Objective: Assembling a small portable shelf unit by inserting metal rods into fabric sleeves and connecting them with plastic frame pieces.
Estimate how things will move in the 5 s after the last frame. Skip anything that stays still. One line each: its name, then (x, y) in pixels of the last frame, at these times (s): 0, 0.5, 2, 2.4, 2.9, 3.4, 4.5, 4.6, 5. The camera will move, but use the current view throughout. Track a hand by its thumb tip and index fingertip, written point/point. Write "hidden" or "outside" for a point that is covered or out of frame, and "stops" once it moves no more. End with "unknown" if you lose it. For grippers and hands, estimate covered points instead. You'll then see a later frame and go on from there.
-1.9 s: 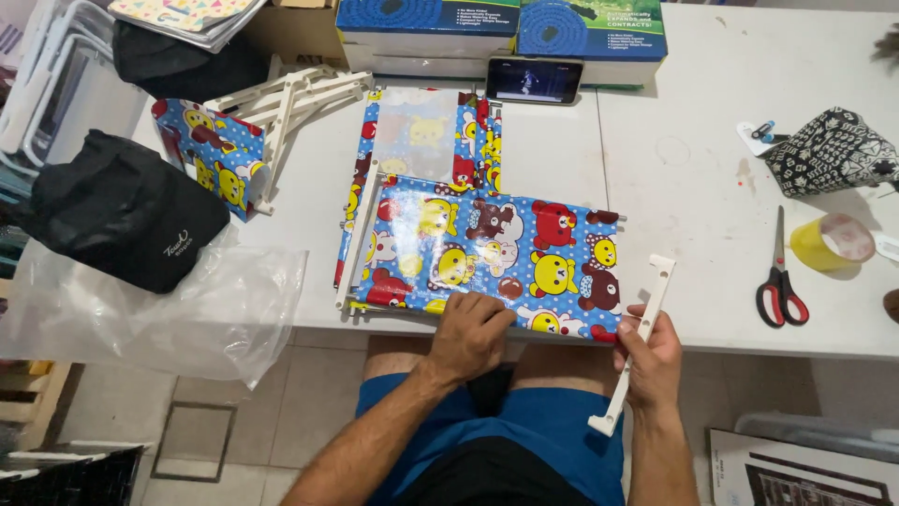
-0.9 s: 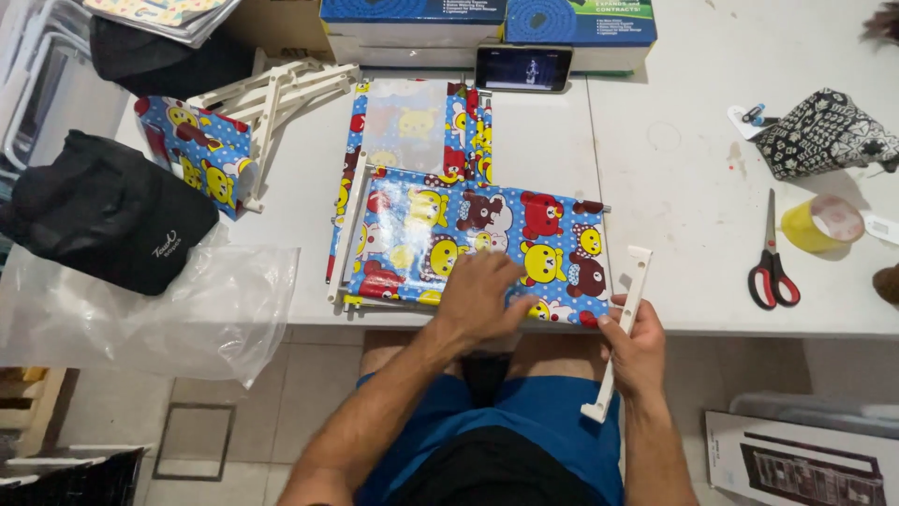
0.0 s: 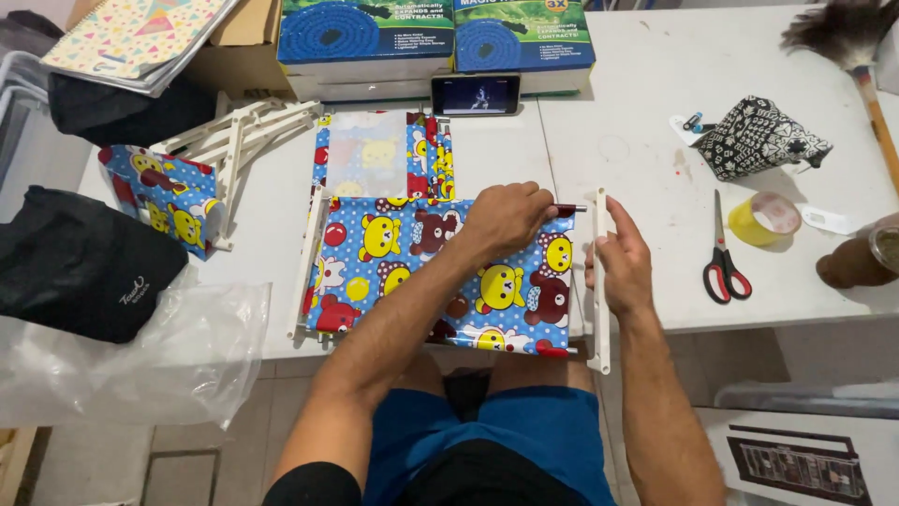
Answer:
blue bear-print fabric shelf panel with rods: (441, 273) (438, 269) (408, 270) (404, 267) (405, 266) (403, 265) (408, 266) (408, 266) (425, 272)
white plastic frame piece: (601, 281) (593, 280) (539, 251) (539, 253) (537, 250) (534, 244) (536, 237) (537, 237) (553, 241)
left hand: (555, 206)/(546, 210) (553, 203)/(543, 209) (538, 315)/(530, 294) (527, 335)/(542, 305) (539, 307)/(536, 304) (539, 304)/(534, 304) (543, 307)/(543, 305) (542, 309)/(542, 306) (471, 322)/(460, 292)
right hand: (604, 241)/(606, 199) (592, 235)/(595, 195) (547, 334)/(557, 290) (555, 327)/(566, 289) (552, 321)/(556, 294) (548, 314)/(555, 295) (555, 311)/(562, 278) (551, 317)/(560, 276) (541, 306)/(544, 314)

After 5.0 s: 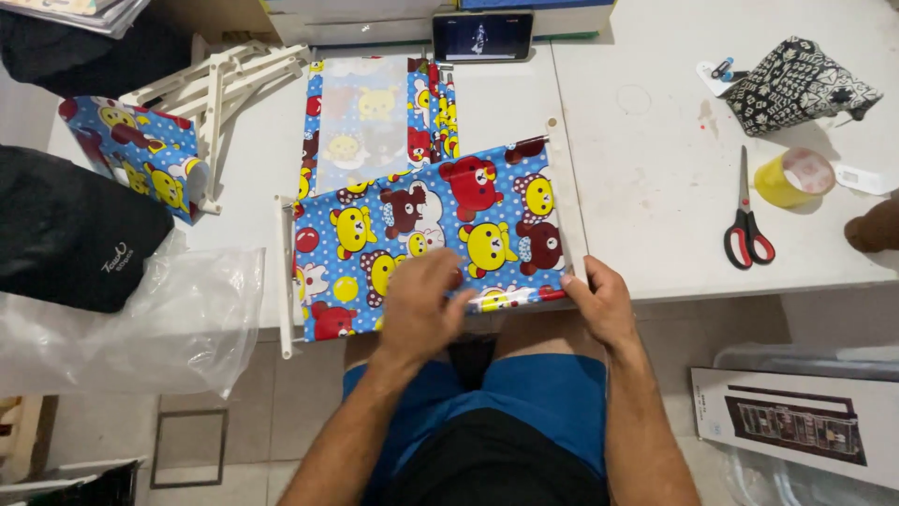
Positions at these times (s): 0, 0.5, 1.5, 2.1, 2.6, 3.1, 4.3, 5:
blue bear-print fabric shelf panel with rods: (428, 239) (436, 241) (449, 230) (415, 218) (402, 213) (391, 228) (392, 238) (389, 240)
white plastic frame piece: (567, 205) (579, 200) (613, 203) (558, 205) (552, 203) (545, 212) (549, 215) (542, 216)
left hand: (478, 292)/(466, 261) (286, 316)/(296, 321) (328, 311)/(302, 266) (350, 274)/(346, 265) (494, 262)/(510, 286) (521, 270)/(540, 301) (548, 282)/(543, 278) (548, 282)/(542, 284)
right hand: (553, 275)/(555, 283) (566, 272)/(573, 250) (569, 293)/(586, 231) (537, 298)/(566, 231) (545, 301)/(571, 253) (570, 271)/(571, 244) (585, 274)/(574, 244) (577, 273)/(564, 233)

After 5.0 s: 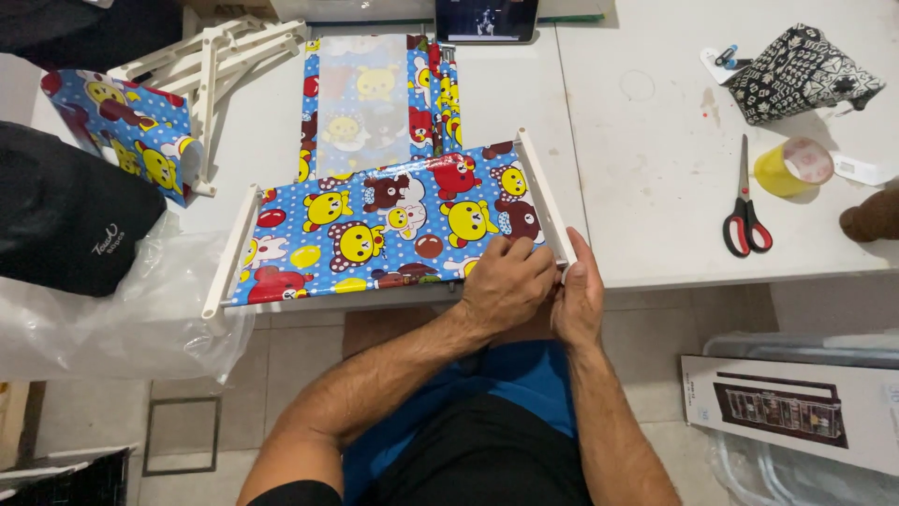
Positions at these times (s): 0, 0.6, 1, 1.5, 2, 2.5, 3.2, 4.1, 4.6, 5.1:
blue bear-print fabric shelf panel with rods: (391, 225) (387, 224) (426, 226) (435, 257) (464, 279) (481, 322) (463, 394) (465, 353) (483, 354) (470, 278)
white plastic frame piece: (546, 202) (542, 200) (574, 204) (597, 230) (623, 261) (647, 301) (631, 381) (617, 341) (631, 328) (647, 248)
left hand: (551, 269)/(544, 271) (547, 273)/(538, 276) (481, 288)/(471, 249) (266, 303)/(300, 323) (317, 337)/(326, 316) (270, 346)/(302, 309) (258, 344)/(303, 360) (299, 290)/(335, 293) (343, 395)/(361, 378) (278, 326)/(344, 335)
right hand: (581, 260)/(567, 219) (545, 287)/(564, 224) (583, 267)/(581, 244) (606, 282)/(589, 264) (614, 300)/(608, 298) (647, 325)/(636, 310) (677, 316)/(633, 334) (642, 263)/(611, 277) (599, 357)/(602, 354) (636, 288)/(605, 255)

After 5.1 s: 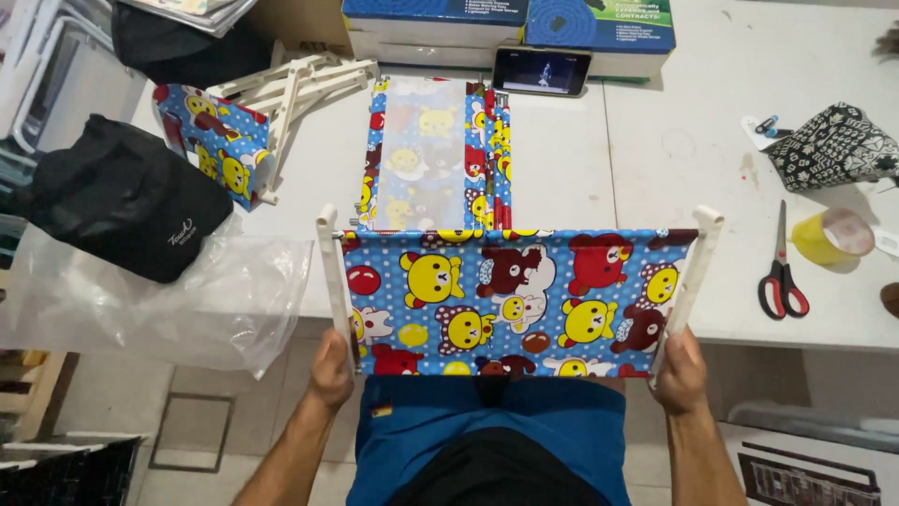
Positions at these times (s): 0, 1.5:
blue bear-print fabric shelf panel with rods: (511, 304) (728, 119)
white plastic frame piece: (684, 295) (718, 208)
left hand: (333, 326)/(389, 343) (469, 312)/(464, 283)
right hand: (671, 333)/(641, 298) (714, 188)/(687, 187)

